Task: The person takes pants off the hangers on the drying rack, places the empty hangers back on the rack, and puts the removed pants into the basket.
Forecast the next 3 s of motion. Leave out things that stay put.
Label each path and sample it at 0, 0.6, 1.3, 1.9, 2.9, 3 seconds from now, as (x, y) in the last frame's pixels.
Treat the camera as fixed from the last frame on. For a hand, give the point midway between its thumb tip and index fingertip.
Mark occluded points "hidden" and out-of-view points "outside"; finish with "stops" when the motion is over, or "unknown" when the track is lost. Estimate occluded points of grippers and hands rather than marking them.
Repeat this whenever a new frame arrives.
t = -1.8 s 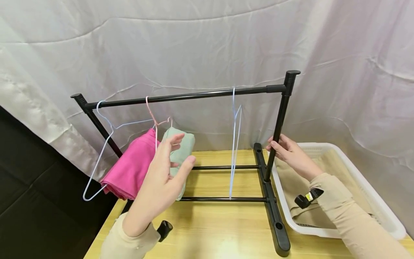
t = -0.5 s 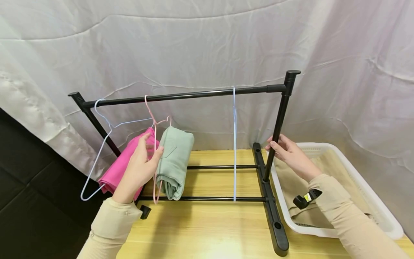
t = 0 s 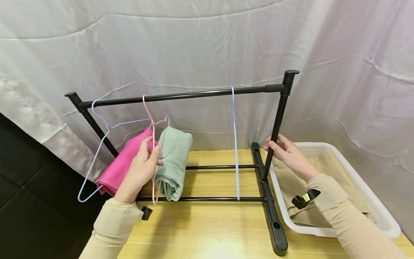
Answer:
pink wire hanger: (154, 137) (152, 136) (151, 136) (153, 133) (162, 131) hidden
folded mint green pants: (173, 163) (173, 163) (172, 165) (173, 162) (183, 163) hidden

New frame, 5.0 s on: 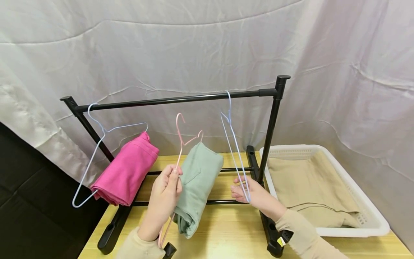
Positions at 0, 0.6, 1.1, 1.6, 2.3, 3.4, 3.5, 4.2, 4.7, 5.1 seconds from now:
pink wire hanger: (179, 158) (186, 162) (190, 163) (188, 163) (182, 164) (171, 167) (171, 168) (171, 168) (169, 168) (167, 169)
folded mint green pants: (197, 188) (204, 191) (206, 193) (207, 193) (202, 193) (195, 191) (194, 190) (192, 187) stops
left hand: (182, 173) (189, 177) (192, 178) (191, 177) (184, 178) (174, 181) (174, 181) (174, 181) (172, 181) (170, 181)
right hand: (233, 185) (220, 187) (216, 185) (215, 186) (210, 184) (200, 176) (199, 175) (195, 169) (196, 167) (197, 166)

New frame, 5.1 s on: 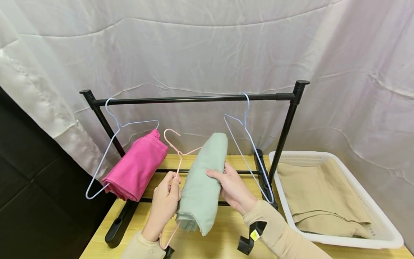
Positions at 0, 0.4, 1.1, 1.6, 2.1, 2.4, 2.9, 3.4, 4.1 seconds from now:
pink wire hanger: (179, 167) (178, 168) (176, 170) (174, 172) (173, 174) (173, 175) (175, 178) (176, 178) (178, 179)
folded mint green pants: (203, 183) (204, 183) (203, 181) (202, 181) (202, 181) (203, 180) (207, 175) (212, 169) (239, 152)
left hand: (181, 180) (181, 180) (179, 182) (177, 184) (177, 186) (176, 187) (177, 190) stops
right hand: (209, 166) (211, 164) (211, 162) (210, 161) (210, 160) (211, 158) (216, 150) (221, 145) (248, 125)

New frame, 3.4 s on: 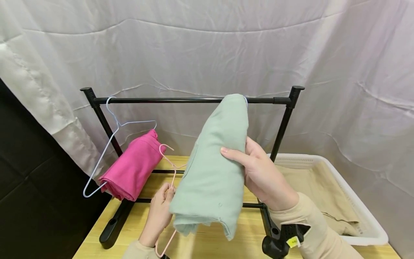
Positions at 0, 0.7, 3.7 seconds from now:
pink wire hanger: (174, 178) (176, 178) (187, 176)
folded mint green pants: (213, 167) (240, 151) hidden
left hand: (176, 190) (177, 190) (186, 187)
right hand: (222, 144) (249, 125) unknown

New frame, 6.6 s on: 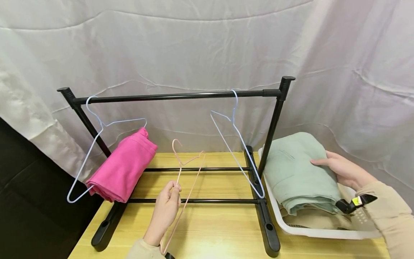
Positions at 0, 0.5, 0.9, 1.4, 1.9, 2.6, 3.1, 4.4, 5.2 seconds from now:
pink wire hanger: (182, 177) (183, 175) (184, 175) (184, 175) (183, 175) (183, 168) (186, 163) (181, 149) (180, 140)
folded mint green pants: (300, 173) (308, 180) (310, 184) (306, 186) stops
left hand: (182, 188) (183, 187) (185, 187) (184, 187) (183, 185) (183, 180) (186, 174) (182, 162) (180, 151)
right hand: (309, 157) (318, 167) (330, 168) (331, 169) (334, 161) (317, 145) (300, 130) (273, 125) (268, 129)

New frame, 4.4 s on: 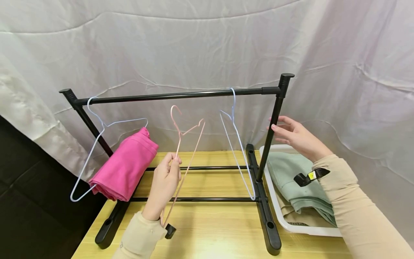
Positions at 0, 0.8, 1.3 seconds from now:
pink wire hanger: (181, 148) (179, 139) (179, 127)
left hand: (182, 161) (180, 150) (180, 138)

